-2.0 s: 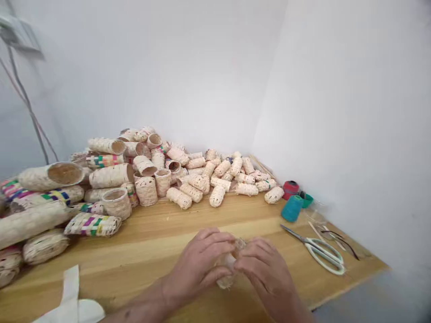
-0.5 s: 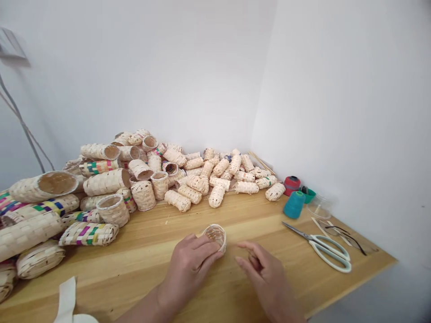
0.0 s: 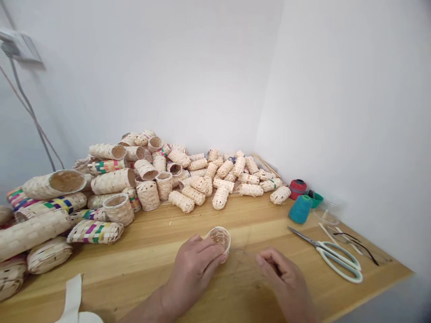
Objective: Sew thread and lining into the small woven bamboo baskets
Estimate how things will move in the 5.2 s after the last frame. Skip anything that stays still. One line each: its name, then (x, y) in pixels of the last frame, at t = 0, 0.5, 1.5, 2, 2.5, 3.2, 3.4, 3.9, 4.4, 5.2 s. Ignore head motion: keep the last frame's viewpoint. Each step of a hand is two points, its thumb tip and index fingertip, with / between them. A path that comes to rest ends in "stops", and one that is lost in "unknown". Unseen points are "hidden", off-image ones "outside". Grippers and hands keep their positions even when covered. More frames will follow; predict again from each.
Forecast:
small woven bamboo basket with white rim lining: (219, 243) (219, 244) (224, 251) (222, 249) (222, 245) (223, 246) (224, 247) (229, 258) (235, 274) hidden
needle with thin dark thread: (244, 255) (241, 254) (234, 253) (233, 252) (290, 289) (288, 287) (281, 279) (265, 260) (251, 244) hidden
left hand: (225, 254)/(226, 261) (225, 255)/(227, 262) (222, 249)/(224, 258) (221, 252)/(223, 259) (226, 257)/(228, 263) (225, 259)/(230, 265) (228, 264)/(231, 271) (235, 280)/(236, 258) (239, 294)/(244, 288) (234, 277)/(242, 267)

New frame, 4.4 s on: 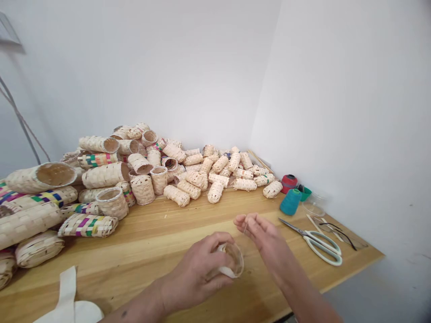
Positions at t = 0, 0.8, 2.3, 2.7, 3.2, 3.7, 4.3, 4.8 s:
small woven bamboo basket with white rim lining: (228, 260) hidden (227, 222) (207, 231) (217, 247) (217, 261) (203, 263) (224, 269)
needle with thin dark thread: (244, 232) hidden hidden hidden (236, 247) (236, 243) (220, 238) (226, 256)
left hand: (232, 277)/(236, 272) (228, 263)/(235, 254) (231, 271)/(218, 216) (216, 240)/(207, 210) (224, 274)/(213, 220) (227, 267)/(223, 242) (207, 227)/(227, 261) (209, 227)/(221, 228)
right hand: (246, 219)/(244, 228) (251, 226)/(249, 227) (220, 116)/(203, 123) (223, 111)/(199, 117) (245, 225)/(243, 230) (236, 241)/(240, 252) (250, 227)/(245, 218) (233, 257)/(238, 267)

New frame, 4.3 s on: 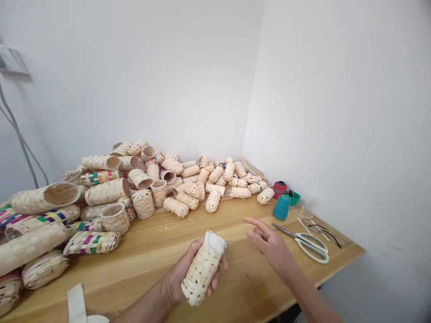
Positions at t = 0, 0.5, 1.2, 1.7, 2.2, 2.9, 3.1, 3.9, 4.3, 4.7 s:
small woven bamboo basket with white rim lining: (204, 267) (223, 270) (233, 253) (259, 230) (261, 233) (228, 276) (225, 283) (221, 291) (221, 291) (220, 296)
needle with thin dark thread: (219, 244) (224, 259) (222, 245) hidden hidden (226, 271) (223, 279) (229, 272) (230, 271) (228, 275)
left hand: (206, 235)/(226, 264) (209, 234)/(219, 234) (211, 241)/(210, 252) (201, 234)/(201, 246) (198, 224)/(204, 238) (226, 261)/(228, 269) (227, 265)/(228, 277) (224, 265)/(223, 273) (224, 264)/(223, 274) (225, 267)/(225, 276)
right hand: (244, 231)/(240, 224) (230, 258)/(236, 267) (235, 247)/(238, 254) (265, 227)/(264, 233) (268, 228)/(264, 233) (231, 259)/(229, 266) (231, 261)/(235, 274) (260, 227)/(264, 238) (251, 241)/(246, 238) (229, 259)/(237, 267)

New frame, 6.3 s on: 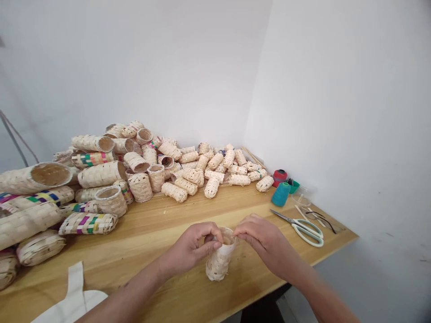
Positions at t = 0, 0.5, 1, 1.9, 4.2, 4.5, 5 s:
small woven bamboo basket with white rim lining: (220, 256) (220, 257) (219, 258) (220, 256) (215, 225) stops
needle with thin dark thread: hidden hidden hidden hidden (277, 243) (232, 225) (221, 225)
left hand: (223, 243)/(221, 249) (225, 244)/(224, 252) (225, 244)/(224, 252) (225, 241)/(222, 248) (221, 238)/(225, 241) (220, 237)/(222, 242) (223, 236)/(219, 232)
right hand: (241, 233)/(234, 239) (237, 237)/(229, 248) (233, 238)/(230, 250) (229, 235)/(228, 248) (231, 233)/(228, 235) (236, 220)/(242, 232) (223, 215)/(226, 226)

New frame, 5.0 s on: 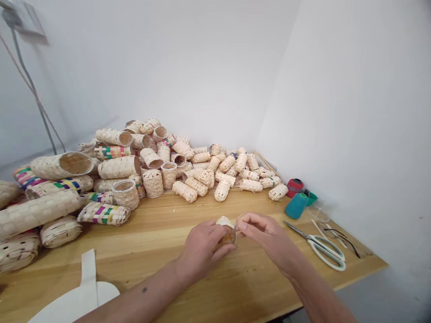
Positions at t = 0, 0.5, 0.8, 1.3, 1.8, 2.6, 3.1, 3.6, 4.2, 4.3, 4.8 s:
small woven bamboo basket with white rim lining: (226, 231) (225, 230) (226, 232) (232, 230) (236, 242) (237, 245) (235, 246) (236, 249) (237, 254) (236, 254) (231, 262)
needle with thin dark thread: (235, 233) (223, 223) (225, 227) (223, 225) (229, 227) (241, 233) (236, 232) (238, 243) (231, 233) stops
left hand: (234, 245)/(229, 239) (224, 228)/(223, 240) (231, 234)/(228, 247) (219, 224)/(217, 233) (221, 226)/(221, 235) (232, 235)/(234, 230) (230, 232)/(227, 237) (231, 231)/(228, 237) (232, 236)/(231, 242) (232, 235)/(232, 242) (232, 231)/(226, 236)
right hand: (238, 223)/(240, 235) (237, 224)/(230, 218) (233, 237)/(232, 248) (253, 229)/(254, 237) (260, 224)/(259, 235) (253, 219)/(247, 228) (250, 222)/(243, 229) (253, 222)/(250, 216) (237, 235)/(236, 240) (239, 233)/(238, 241) (247, 227)/(239, 222)

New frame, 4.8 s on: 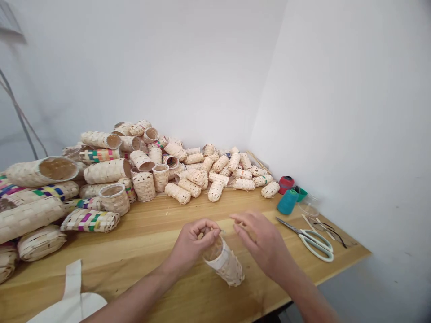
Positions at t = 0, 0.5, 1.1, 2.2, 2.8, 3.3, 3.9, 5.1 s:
small woven bamboo basket with white rim lining: (224, 261) (211, 276) (205, 255) (215, 232) (221, 231) (219, 228) stops
needle with thin dark thread: (226, 233) (240, 259) (244, 264) hidden (230, 236) (232, 233) (233, 233) (242, 233)
left hand: (224, 231)/(219, 236) (211, 216)/(208, 222) (189, 208)/(183, 217) (211, 217)/(208, 222) (225, 233)/(224, 239) (225, 233)/(222, 238) (226, 236)/(223, 238) (217, 234)/(216, 230)
right hand: (239, 225)/(231, 221) (255, 239)/(251, 238) (263, 234)/(261, 239) unknown

